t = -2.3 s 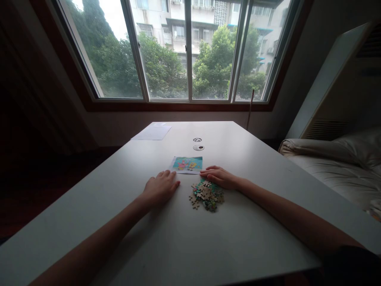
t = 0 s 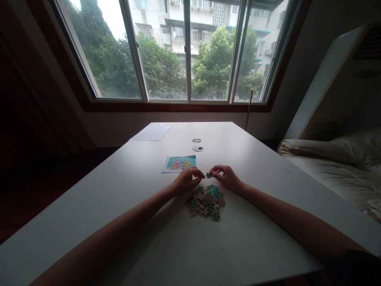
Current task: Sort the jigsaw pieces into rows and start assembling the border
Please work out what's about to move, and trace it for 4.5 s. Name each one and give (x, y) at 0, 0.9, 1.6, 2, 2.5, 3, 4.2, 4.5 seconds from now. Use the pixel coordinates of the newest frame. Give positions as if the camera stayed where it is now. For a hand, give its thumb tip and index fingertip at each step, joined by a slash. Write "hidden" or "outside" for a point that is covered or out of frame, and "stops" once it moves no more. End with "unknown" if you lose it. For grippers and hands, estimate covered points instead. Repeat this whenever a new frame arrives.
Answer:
teal jigsaw piece: (208, 175) (205, 173) (211, 163) (206, 171) (206, 171) (205, 171) (202, 154) (199, 152)
left hand: (201, 178)/(205, 180) (202, 173)/(203, 176) (201, 172)/(201, 173) (202, 173)/(203, 172) (203, 172)/(203, 174) (202, 172)/(202, 173) (188, 171)/(192, 170) (190, 174)/(190, 172)
right hand: (210, 172)/(209, 175) (209, 175)/(208, 174) (216, 165)/(215, 165) (211, 171)/(210, 171) (211, 173)/(210, 172) (209, 175)/(208, 166) (204, 156)/(204, 152) (201, 153)/(201, 151)

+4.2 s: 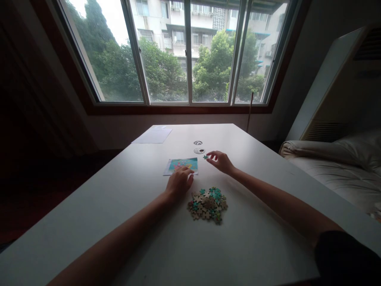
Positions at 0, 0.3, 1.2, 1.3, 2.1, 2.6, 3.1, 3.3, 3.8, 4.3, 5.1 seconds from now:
green jigsaw piece: hidden hidden hidden hidden (209, 188) (205, 175) (208, 176) (214, 166) (208, 169) (205, 173) (206, 173)
left hand: (192, 175)/(196, 174) (193, 177)/(193, 176) (193, 178)/(193, 171) (194, 178)/(194, 171) (207, 186)/(208, 189) (202, 176)/(203, 178) (205, 178)/(205, 180) (203, 177)/(204, 179) (195, 175)/(197, 177) (198, 180)/(203, 173) (201, 180)/(204, 177)
right hand: (208, 159)/(207, 156) (204, 156)/(204, 154) (201, 159)/(201, 156) (202, 165)/(200, 163) (212, 189)/(212, 187) (213, 176)/(212, 175) (213, 177)/(212, 177) (219, 167)/(218, 168) (212, 169)/(212, 170) (210, 173)/(208, 172) (219, 192)/(214, 188)

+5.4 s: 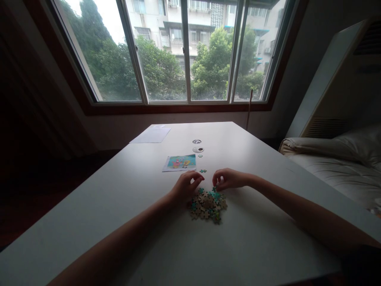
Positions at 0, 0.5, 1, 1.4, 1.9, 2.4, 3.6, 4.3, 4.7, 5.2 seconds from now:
teal jigsaw piece: (215, 188) (206, 179) (206, 182) (215, 164) (213, 162) (201, 160) stops
multicolored jigsaw piece: hidden hidden hidden hidden hidden hidden hidden (224, 200) (220, 193) (209, 185)
left hand: (202, 178)/(205, 180) (204, 181)/(204, 183) (204, 180)/(204, 183) (202, 178)/(203, 181) (200, 176)/(200, 178) (199, 175)/(199, 178) (201, 180)/(201, 183) (211, 195)/(214, 195) (210, 191)/(213, 193) (207, 184)/(206, 187)
right hand: (216, 190)/(214, 187) (208, 182)/(207, 178) (209, 187)/(207, 179) (217, 169)/(218, 163) (214, 165)/(214, 161) (201, 161)/(202, 158) (226, 204)/(220, 196) (229, 205)/(223, 199) (224, 195)/(223, 193) (213, 185)/(214, 183)

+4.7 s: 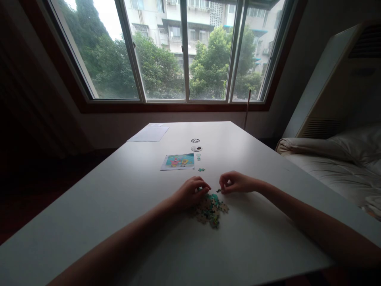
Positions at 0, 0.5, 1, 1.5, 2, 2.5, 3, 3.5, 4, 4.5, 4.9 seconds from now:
multicolored jigsaw piece: (219, 191) (208, 182) (208, 181) (214, 171) (210, 168) (207, 170) stops
teal green jigsaw piece: hidden hidden hidden hidden hidden hidden hidden (196, 204) (206, 181) (209, 181) (210, 183)
left hand: (209, 189)/(212, 191) (206, 182)/(205, 185) (205, 181)/(204, 185) (204, 180)/(203, 183) (200, 179)/(200, 182) (201, 178)/(200, 182) (200, 177)/(199, 181) (199, 177)/(197, 180) (203, 180)/(204, 183) (208, 185)/(211, 183) (208, 187)/(211, 184)
right hand: (223, 193)/(222, 191) (212, 183)/(213, 182) (213, 183)/(213, 181) (219, 173)/(219, 173) (214, 169)/(214, 170) (210, 170)/(209, 169) (208, 175)/(207, 175) (202, 213)/(197, 206) (211, 183)/(210, 181) stops

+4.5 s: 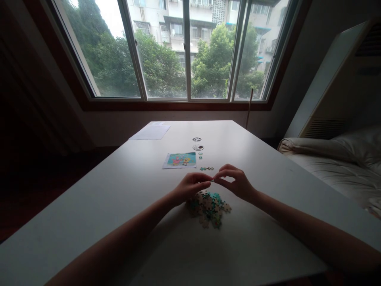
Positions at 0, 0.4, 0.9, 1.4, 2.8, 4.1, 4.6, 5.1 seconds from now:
teal green jigsaw piece: (213, 180) (214, 182) (211, 179) (218, 170) stops
teal green jigsaw piece: hidden hidden hidden hidden hidden (221, 201) (212, 183) (212, 181)
left hand: (211, 184)/(214, 182) (212, 186)/(215, 183) (207, 184)/(209, 179) (203, 181)/(205, 177) (198, 173)/(198, 174) (202, 181)/(204, 182) (210, 188)/(212, 182) (208, 185)/(209, 182)
right hand: (216, 182)/(214, 179) (218, 182)/(215, 180) (216, 182)/(215, 178) (223, 172)/(222, 171) (221, 169)/(219, 168) (223, 203)/(221, 200) (217, 185)/(216, 181) (219, 179)/(220, 179)

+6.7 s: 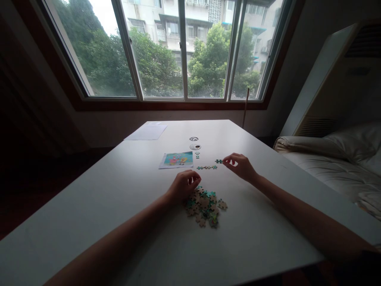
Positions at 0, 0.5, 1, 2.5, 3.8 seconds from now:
olive green jigsaw piece: hidden hidden hidden (206, 179) (211, 167)
left hand: (199, 180)/(200, 182) (199, 180)/(200, 182) (200, 180)/(201, 183) (207, 180)/(206, 177) (189, 177)/(189, 177)
right hand: (224, 163)/(224, 163) (227, 167)/(227, 167) (224, 167)/(222, 167) (212, 181)/(211, 180) (217, 168)/(216, 168)

